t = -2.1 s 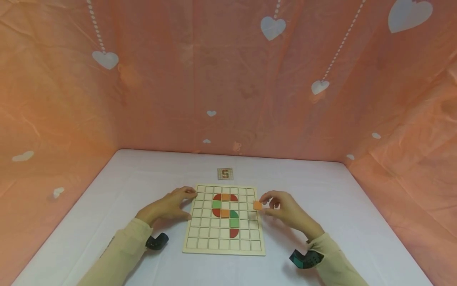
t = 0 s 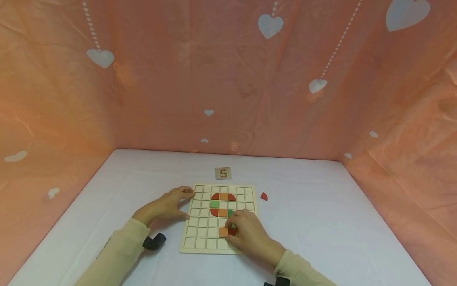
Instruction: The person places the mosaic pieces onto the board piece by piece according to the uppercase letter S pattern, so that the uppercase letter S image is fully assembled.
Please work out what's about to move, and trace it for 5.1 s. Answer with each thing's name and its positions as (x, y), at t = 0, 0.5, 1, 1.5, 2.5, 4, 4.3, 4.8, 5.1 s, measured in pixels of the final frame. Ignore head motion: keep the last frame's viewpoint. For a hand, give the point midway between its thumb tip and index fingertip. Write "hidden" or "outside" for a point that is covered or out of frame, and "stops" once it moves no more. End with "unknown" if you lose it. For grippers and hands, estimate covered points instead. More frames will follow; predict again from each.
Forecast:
right hand: (224, 234) (221, 234) (220, 234) (220, 234) (226, 224) (261, 196) stops

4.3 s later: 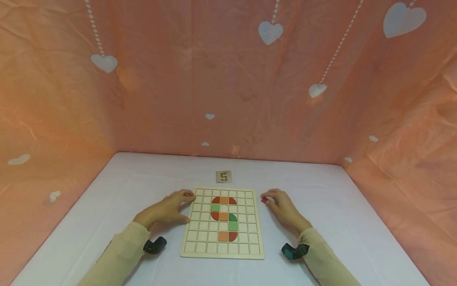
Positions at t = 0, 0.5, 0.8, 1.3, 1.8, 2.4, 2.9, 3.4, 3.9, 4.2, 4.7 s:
red quarter-circle mosaic tile: (264, 200) (266, 201) (268, 202) (267, 205) (263, 202) (255, 205) (247, 211) (241, 217) (235, 222) (228, 227) (216, 231)
right hand: (262, 200) (264, 202) (264, 202) (265, 203) (261, 201) (254, 205) (246, 211) (240, 216) (232, 220) (225, 225) (215, 230)

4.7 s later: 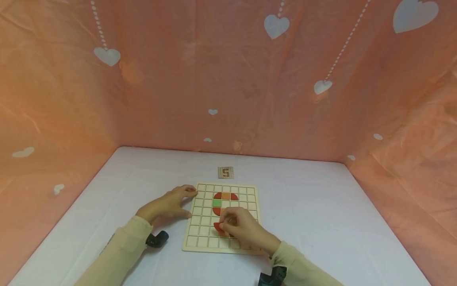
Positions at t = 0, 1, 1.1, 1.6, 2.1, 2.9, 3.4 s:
right hand: (217, 226) (212, 229) (212, 229) (210, 232) (211, 232) (225, 208) (241, 194)

